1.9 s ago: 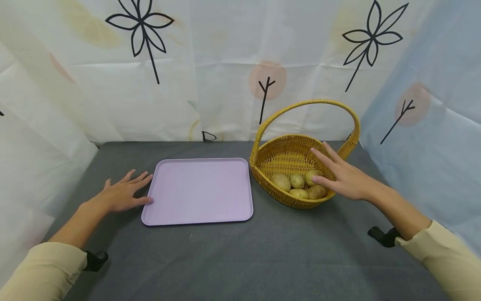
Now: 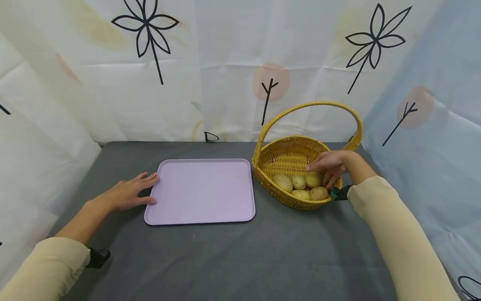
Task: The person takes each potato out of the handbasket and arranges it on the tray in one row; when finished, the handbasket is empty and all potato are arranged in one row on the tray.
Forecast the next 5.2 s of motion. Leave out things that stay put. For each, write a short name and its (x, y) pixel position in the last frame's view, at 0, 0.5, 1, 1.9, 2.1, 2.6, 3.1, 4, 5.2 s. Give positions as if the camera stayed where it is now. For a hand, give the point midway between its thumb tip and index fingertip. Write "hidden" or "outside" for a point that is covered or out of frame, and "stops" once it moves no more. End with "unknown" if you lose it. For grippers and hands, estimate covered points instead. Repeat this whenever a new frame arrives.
yellow oval potato: (313, 179) (311, 179) (310, 176) (280, 175) (268, 176) (231, 190) (200, 207) (167, 212) (166, 208)
right hand: (308, 169) (306, 173) (305, 169) (280, 169) (268, 171) (229, 186) (194, 202) (158, 207) (223, 209)

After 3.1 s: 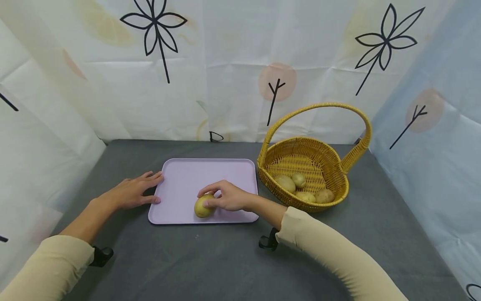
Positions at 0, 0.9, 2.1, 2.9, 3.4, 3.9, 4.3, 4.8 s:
yellow oval potato: (204, 207) (171, 211) (170, 207) stops
right hand: (199, 202) (162, 206) (228, 210) (317, 186) (320, 192) stops

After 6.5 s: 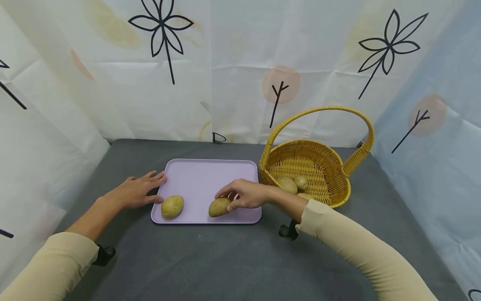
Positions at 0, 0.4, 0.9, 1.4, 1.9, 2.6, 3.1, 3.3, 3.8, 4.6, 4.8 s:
brownish oblong potato: (220, 207) (200, 213) (189, 211) stops
right hand: (220, 206) (199, 211) (191, 207) (193, 204) (253, 194) (304, 191) (303, 198) (303, 200) (306, 200) (306, 201) (303, 197)

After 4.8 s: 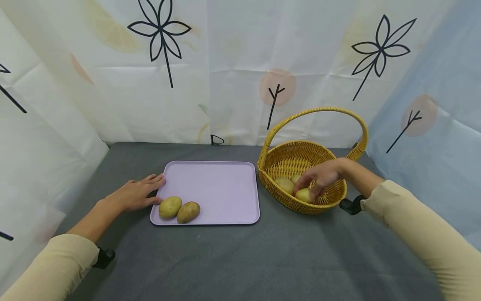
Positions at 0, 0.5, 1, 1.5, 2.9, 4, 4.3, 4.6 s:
small yellow potato: (305, 196) (296, 181) (261, 184) (231, 200) (204, 214) stops
right hand: (301, 197) (292, 180) (259, 185) (227, 199) (203, 213) (251, 192) (275, 186) (286, 180)

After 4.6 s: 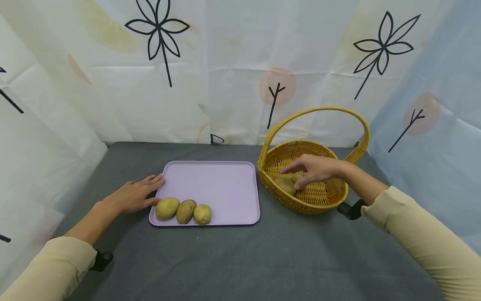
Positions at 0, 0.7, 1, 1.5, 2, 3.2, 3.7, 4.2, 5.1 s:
small round greenish potato: (298, 181) (298, 181) (298, 181) (299, 183) (298, 182) (298, 176) (278, 189) (248, 206) (221, 213)
right hand: (287, 181) (299, 179) (299, 179) (297, 179) (295, 181) (296, 176) (276, 190) (246, 207) (218, 211)

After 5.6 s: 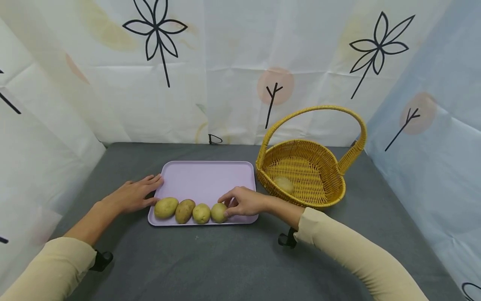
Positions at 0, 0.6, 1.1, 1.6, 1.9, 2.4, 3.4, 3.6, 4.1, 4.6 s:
large pale potato: (283, 185) (283, 185) (283, 185) (283, 185) (282, 185) (281, 185) (287, 183) (290, 182) (283, 184) (262, 195)
right hand: (219, 211) (249, 193) (279, 179) (281, 184) (279, 185) (279, 186) (282, 186) (285, 184) (278, 185) (257, 197)

